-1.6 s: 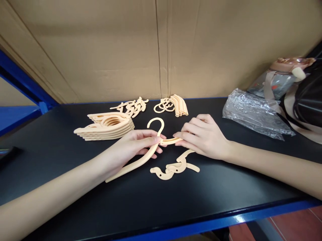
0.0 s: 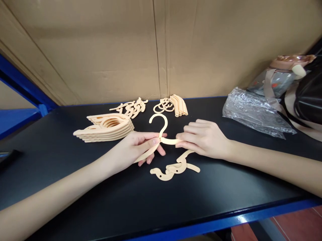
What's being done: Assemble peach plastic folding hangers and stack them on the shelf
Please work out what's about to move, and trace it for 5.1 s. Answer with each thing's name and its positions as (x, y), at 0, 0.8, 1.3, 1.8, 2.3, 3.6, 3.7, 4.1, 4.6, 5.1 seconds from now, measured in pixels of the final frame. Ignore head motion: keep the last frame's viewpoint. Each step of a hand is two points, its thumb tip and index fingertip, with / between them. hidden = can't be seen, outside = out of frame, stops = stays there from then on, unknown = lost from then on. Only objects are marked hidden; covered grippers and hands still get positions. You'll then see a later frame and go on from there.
peach hanger arm with hook: (148, 153) (153, 154) (162, 155) (178, 150) (186, 144) (184, 144) (186, 143) (184, 144) (184, 144) (186, 143)
peach curved hanger arm: (174, 142) (174, 126) (169, 123) (173, 125) (176, 128) stops
peach hooked hanger extension: (182, 159) (182, 159) (182, 159) (182, 159) (182, 159) (183, 164) (179, 157) (153, 164) (136, 156) (152, 140)
left hand: (165, 141)/(169, 145) (169, 145)/(169, 158) (169, 150)/(170, 153) (166, 150)/(169, 146) (164, 149)/(171, 146) (172, 152)/(173, 152) (168, 146)/(170, 145) (165, 137)/(160, 144) (161, 129)/(151, 141) (153, 143)/(154, 147)
right hand: (177, 145)/(179, 140) (178, 141)/(171, 133) (174, 157)/(171, 138) (177, 132)/(185, 133) (190, 126)/(185, 127) (179, 141)/(178, 142) (180, 149)/(178, 146) (179, 146)/(177, 145) (179, 144)/(177, 144) (177, 150)/(176, 147)

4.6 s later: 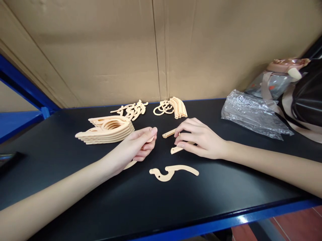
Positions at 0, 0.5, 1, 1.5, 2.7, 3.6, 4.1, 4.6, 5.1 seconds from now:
peach hanger arm with hook: (183, 146) (185, 144) (193, 150) (186, 145) (183, 143) (185, 143) (184, 148) (184, 149) (180, 149)
peach curved hanger arm: (173, 132) (174, 131) (177, 137) (175, 137) (173, 142) (174, 142) (174, 145) (177, 140) (179, 135)
peach hooked hanger extension: (137, 157) (152, 142) (153, 149) (163, 143) (157, 148) (159, 139) (159, 146) (161, 147) (157, 151)
left hand: (161, 131)/(152, 142) (153, 145)/(154, 149) (161, 148)/(152, 156) (163, 144)/(163, 148) (153, 149)/(171, 140) (161, 141)/(153, 149) (163, 150)/(154, 157) (167, 153)/(161, 154) (169, 156)/(153, 160)
right hand: (178, 145)/(176, 145) (176, 152)/(176, 148) (192, 161)/(177, 150) (186, 154)/(182, 148) (181, 152)/(176, 145) (179, 151)/(182, 146) (179, 158)/(181, 150) (180, 161)/(172, 148) (182, 151)/(175, 147)

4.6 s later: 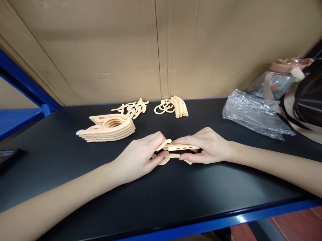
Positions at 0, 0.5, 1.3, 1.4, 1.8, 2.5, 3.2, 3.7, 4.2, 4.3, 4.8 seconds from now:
peach hanger arm with hook: (185, 147) (181, 147) (180, 151) stops
peach curved hanger arm: (178, 138) (181, 133) (192, 122) (192, 122) (191, 122) (190, 122) (189, 125) stops
peach hooked hanger extension: (162, 145) (158, 150) (158, 151) (158, 151) (158, 151) (159, 151) (160, 154) (160, 155) stops
left hand: (168, 151)/(162, 153) (170, 154)/(154, 158) (172, 156)/(154, 163) (172, 156)/(155, 163) (170, 155)/(153, 162) (171, 156)/(155, 163) (170, 158)/(153, 163) (170, 157)/(153, 160) (173, 165)/(154, 162) stops
right hand: (181, 159)/(173, 146) (183, 149)/(176, 146) (185, 145)/(173, 142) (185, 145)/(173, 142) (184, 144)/(172, 141) (186, 143)/(172, 142) (187, 144)/(173, 143) (185, 146)/(173, 143) (186, 145)/(174, 143) (186, 145)/(174, 142) (184, 147)/(175, 142)

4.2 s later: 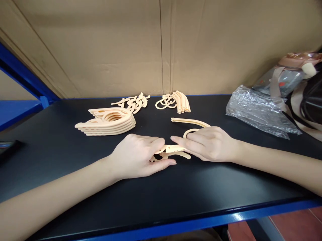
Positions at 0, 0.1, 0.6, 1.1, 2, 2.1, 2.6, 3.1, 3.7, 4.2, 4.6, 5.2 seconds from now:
peach hanger arm with hook: (180, 148) (180, 148) (181, 148) (180, 146) (184, 142) (182, 141) (173, 133) (169, 140) (166, 134) (155, 129) (157, 125) (157, 124)
peach curved hanger arm: (191, 121) (191, 121) (191, 120) (192, 117) (175, 117) (175, 116) (176, 113) (177, 113) (174, 115) (164, 141) (163, 135) (164, 144)
peach hooked hanger extension: (160, 150) (161, 150) (160, 152) (159, 150) (165, 149) (163, 132) (167, 126) (170, 134) (158, 130) (162, 126) stops
left hand: (174, 161)/(154, 157) (174, 161)/(154, 157) (172, 162)/(154, 158) (172, 157)/(153, 156) (162, 150)/(170, 151) (162, 146)/(170, 147) (151, 132)/(163, 134) (167, 146)/(161, 142) (157, 134)/(157, 131) (158, 130)/(156, 129) (157, 130)/(158, 134) (159, 130)/(157, 134)
right hand: (188, 141)/(175, 138) (188, 141)/(175, 137) (186, 143)/(177, 137) (185, 139)/(176, 135) (178, 142)/(175, 127) (179, 141)/(174, 126) (178, 141)/(173, 126) (180, 129)/(180, 125) (181, 127)/(181, 126) (181, 142)/(174, 140) (180, 139)/(174, 135) (183, 172)/(181, 151)

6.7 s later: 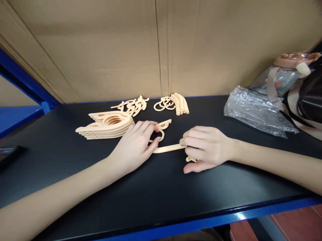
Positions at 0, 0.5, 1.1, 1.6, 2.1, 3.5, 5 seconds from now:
peach hanger arm with hook: (158, 125) (160, 124) (153, 127) (150, 128) (155, 127) (154, 132) (156, 127)
peach hooked hanger extension: (195, 159) (203, 156) (197, 138) (190, 135) (190, 135) (187, 140) (188, 145)
left hand: (160, 137)/(159, 135) (172, 151)/(173, 139) (174, 149)/(170, 150) (179, 154)/(173, 154) (176, 148)/(173, 150) (178, 150)/(182, 140) (176, 150)/(180, 147)
right hand: (183, 172)/(194, 156) (193, 153)/(196, 145) (195, 147)/(198, 145) (187, 140)/(188, 140) (190, 139)/(185, 140) (189, 145)/(185, 144) (191, 151)/(190, 149)

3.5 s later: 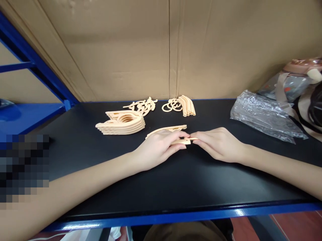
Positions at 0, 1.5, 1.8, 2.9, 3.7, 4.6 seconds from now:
peach hooked hanger extension: (194, 139) (194, 143) (195, 145) (194, 143) (194, 146) (197, 150)
left hand: (185, 147)/(189, 138) (183, 146)/(187, 144) (183, 147)/(187, 146) (183, 146)/(188, 142) (185, 147)/(189, 144) (184, 150)/(186, 147)
right hand: (196, 143)/(191, 142) (197, 148)/(196, 148) (196, 150)/(197, 149) (197, 145)/(199, 148) (195, 151)/(201, 149) (195, 160)/(202, 150)

